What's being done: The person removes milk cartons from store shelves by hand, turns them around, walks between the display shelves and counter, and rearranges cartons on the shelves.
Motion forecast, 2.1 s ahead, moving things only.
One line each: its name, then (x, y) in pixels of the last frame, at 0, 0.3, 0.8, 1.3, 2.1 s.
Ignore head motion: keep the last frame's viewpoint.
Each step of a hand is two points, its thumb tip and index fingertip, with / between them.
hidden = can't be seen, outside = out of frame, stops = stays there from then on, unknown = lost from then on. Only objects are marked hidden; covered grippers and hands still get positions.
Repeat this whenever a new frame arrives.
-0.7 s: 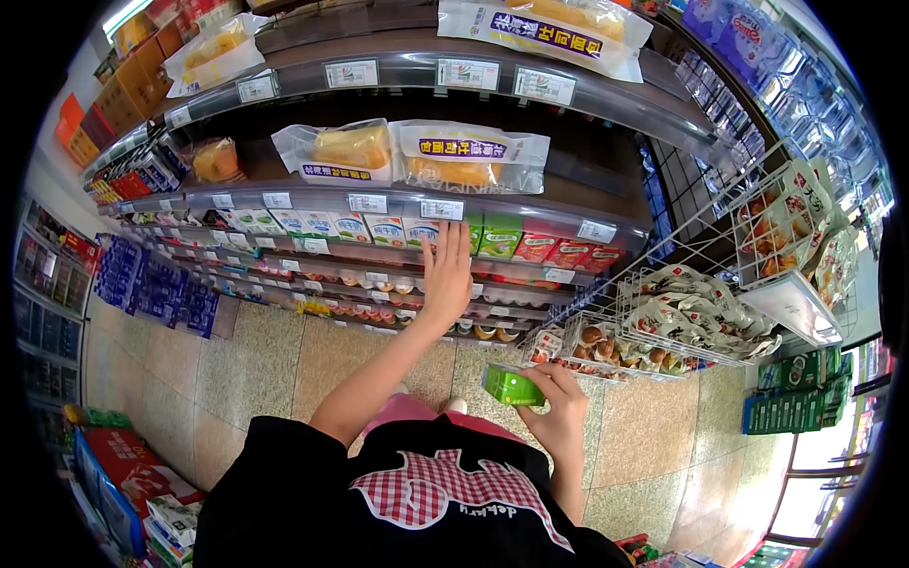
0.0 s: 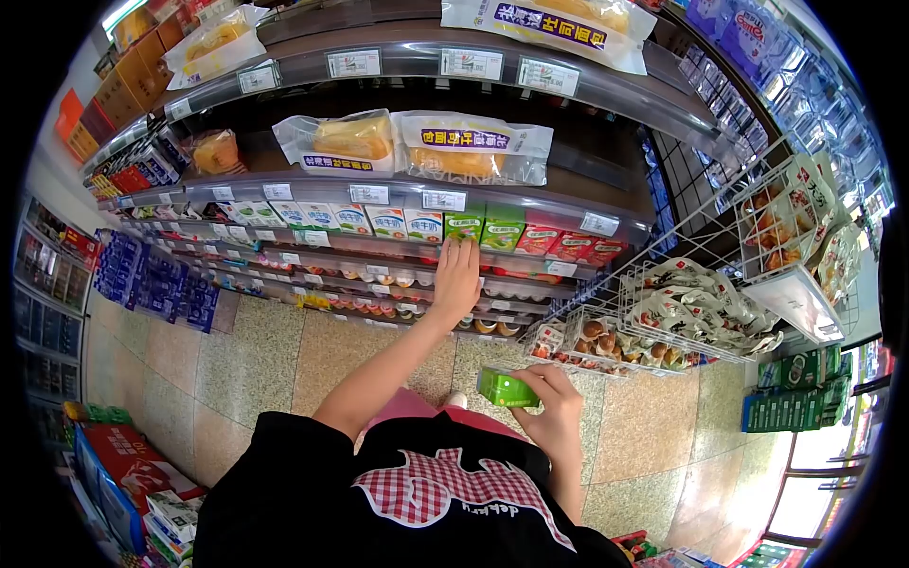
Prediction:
green milk carton: (508, 388) (506, 389) (494, 351) (463, 262) (463, 239)
left hand: (473, 275)/(473, 242) (473, 271)/(473, 238) (469, 265)/(475, 238) (451, 317)/(459, 297) (460, 285)/(460, 259)
right hand: (515, 404)/(517, 375) (515, 404)/(514, 375) (505, 374)/(506, 343) (476, 288)/(471, 264) (465, 261)/(460, 234)

